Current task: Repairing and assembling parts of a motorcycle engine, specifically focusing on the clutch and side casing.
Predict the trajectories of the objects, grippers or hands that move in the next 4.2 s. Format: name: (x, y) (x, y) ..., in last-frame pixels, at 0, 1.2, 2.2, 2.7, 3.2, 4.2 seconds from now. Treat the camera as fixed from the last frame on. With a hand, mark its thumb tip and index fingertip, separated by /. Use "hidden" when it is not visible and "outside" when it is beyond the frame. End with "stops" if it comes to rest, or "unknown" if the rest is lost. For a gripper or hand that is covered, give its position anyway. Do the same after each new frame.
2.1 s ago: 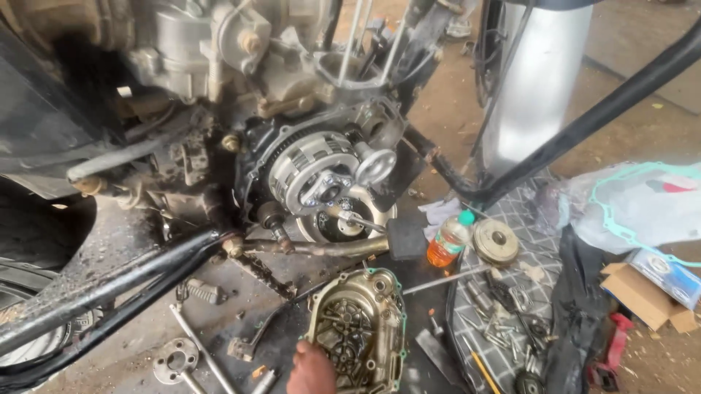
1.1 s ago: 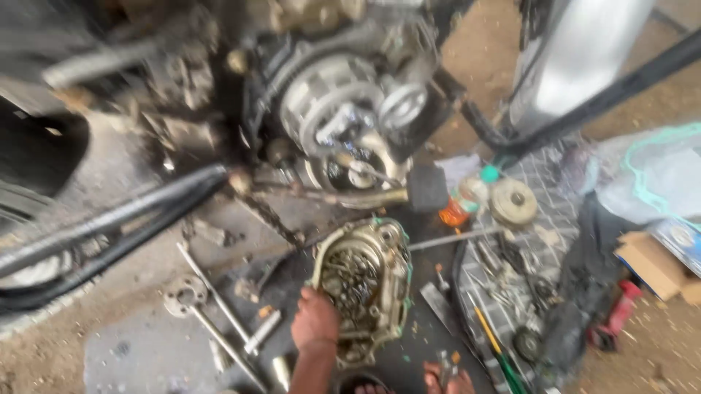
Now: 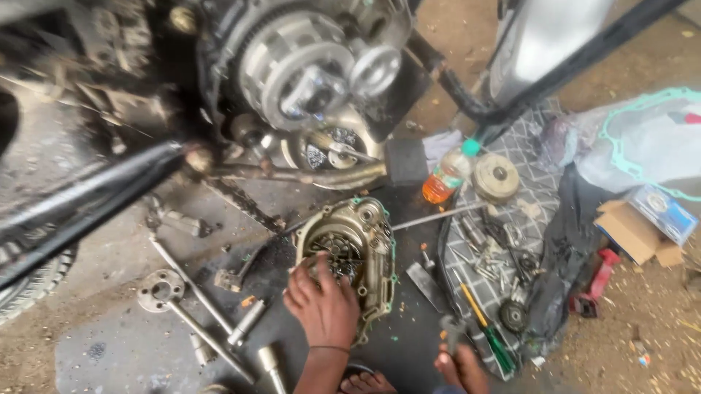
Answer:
flat steel scraper blade: (428, 288) (420, 266) (404, 287) (398, 282) stops
left hand: (343, 279)/(319, 255) (388, 294)/(387, 291) (326, 299)/(295, 288) (324, 303)/(308, 303) (331, 304)/(300, 293) (340, 313)/(295, 302)
right hand: (445, 354)/(447, 346) (432, 289)/(434, 261) (401, 308)/(403, 276) (393, 296)/(399, 269) (390, 280)/(397, 271) (391, 281)/(396, 274)

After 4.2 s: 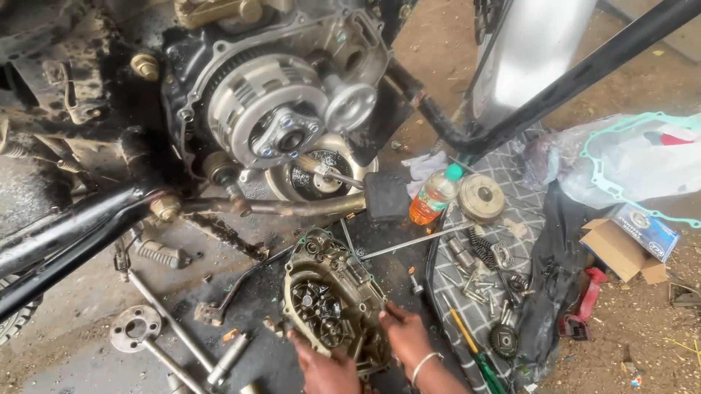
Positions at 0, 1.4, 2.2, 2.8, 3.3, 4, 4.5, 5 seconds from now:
flat steel scraper blade: (389, 314) (395, 324) (389, 323) (417, 325) (390, 347) (383, 332) (425, 341) (422, 371)
right hand: (383, 313)/(388, 304) (390, 328)/(398, 315) (385, 320)/(393, 308) (416, 338)/(422, 318) (397, 362)/(401, 342) (390, 343)/(395, 329) (435, 371)/(436, 322) (429, 380)/(427, 381)

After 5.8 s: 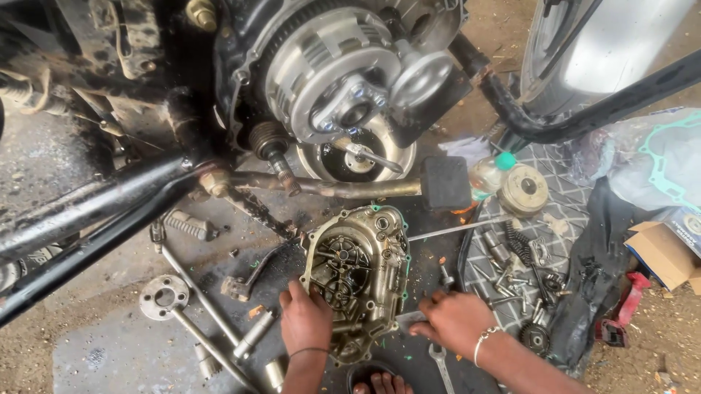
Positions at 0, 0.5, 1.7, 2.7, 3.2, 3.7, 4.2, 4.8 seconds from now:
metal clutch side cover: (355, 281) (352, 279) (356, 286) (354, 287) (362, 290) (371, 294) (367, 290) (363, 284)
flat steel scraper blade: (412, 321) (420, 348) (426, 305) (423, 321) (421, 324) (437, 316) (436, 330) (438, 325)
left hand: (313, 291)/(298, 285) (315, 295)/(303, 299) (323, 327)/(314, 331) (320, 329)/(308, 329) unknown
right hand: (415, 334)/(434, 315) (430, 366)/(441, 350) (425, 328)/(424, 300) (422, 340)/(424, 315) (421, 334)/(421, 316) (433, 335)/(433, 308) (432, 349)/(433, 319) (433, 343)/(438, 313)

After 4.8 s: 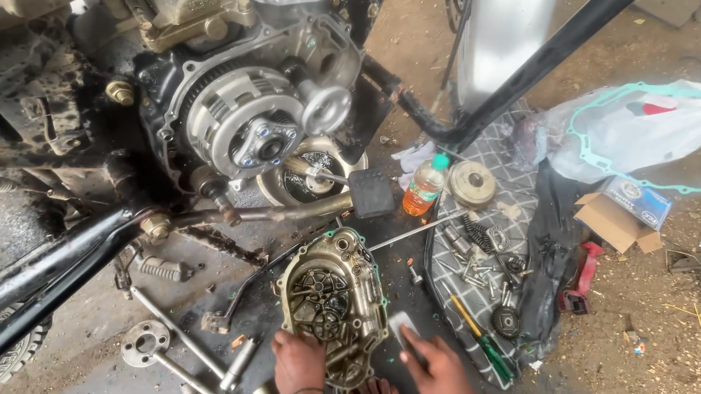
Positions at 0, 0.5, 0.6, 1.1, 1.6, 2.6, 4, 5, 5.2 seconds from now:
flat steel scraper blade: (404, 333) (399, 338) (398, 334) (394, 321) (385, 305) (393, 316) (393, 311) (399, 325) (398, 321)
right hand: (401, 351)/(403, 321) (402, 360)/(401, 329) (400, 358)/(400, 325) (393, 343)/(392, 313) (381, 322)/(381, 293) (390, 333)/(389, 307) (388, 325)/(388, 301) (396, 341)/(398, 314) (394, 336)/(397, 308)

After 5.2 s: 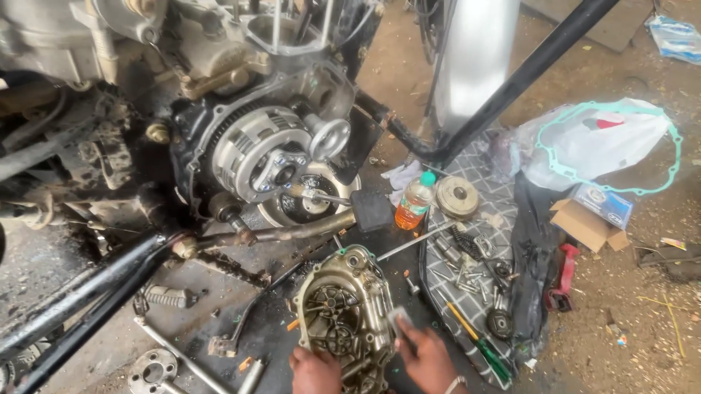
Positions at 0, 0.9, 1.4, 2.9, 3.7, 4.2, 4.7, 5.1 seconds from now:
metal clutch side cover: (344, 317) (340, 311) (343, 315) (340, 322) (340, 322) (341, 314) (335, 309) (340, 303)
flat steel scraper blade: (401, 324) (390, 288) (442, 332) (427, 335) stops
steel open-end wrench: (424, 368) (424, 368) (424, 368) (424, 368) (424, 368) (424, 368) (426, 353) (417, 341)
left hand: (318, 349)/(305, 355) (316, 355)/(306, 363) (305, 339)/(290, 337) unknown
right hand: (398, 338)/(399, 312) (388, 297)/(393, 277) (441, 354)/(453, 318) (434, 319)/(436, 310) (394, 351)/(382, 336) outside/(447, 377) (450, 382)/(452, 367) (435, 363)/(434, 351)

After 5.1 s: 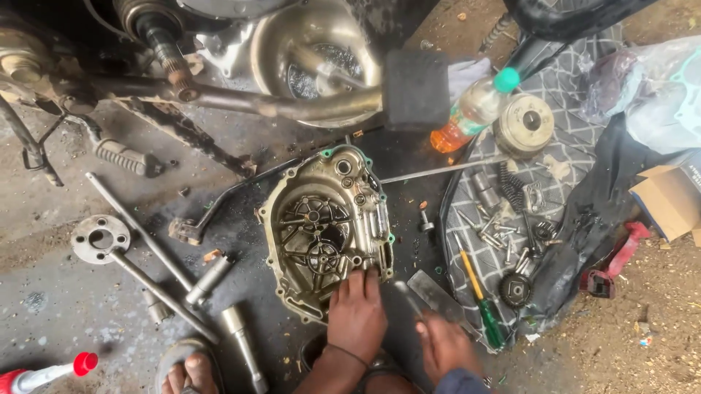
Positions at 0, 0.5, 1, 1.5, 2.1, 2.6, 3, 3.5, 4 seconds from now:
metal clutch side cover: (326, 230) (330, 231) (331, 231) (330, 261) (323, 251) (326, 260) (320, 248) (325, 259) (325, 259)
steel open-end wrench: (414, 304) (413, 301) (408, 294) (404, 302) (401, 310) (399, 310) (398, 310) (407, 324) hidden
left hand: (372, 293)/(370, 267) (372, 295)/(372, 269) (374, 300)/(374, 273) (374, 309)/(373, 285) (370, 313)/(369, 289) (365, 308)/(363, 283) (370, 309)/(367, 281) (370, 310)/(367, 286) (368, 311)/(364, 288)
right hand: (424, 327)/(426, 313) (425, 320)/(424, 315) (418, 325)/(419, 325) (405, 332)/(410, 328) (396, 319)/(407, 327) (404, 328)/(415, 332) (401, 324)/(410, 329) (400, 335)/(410, 339) (406, 335)/(415, 338)

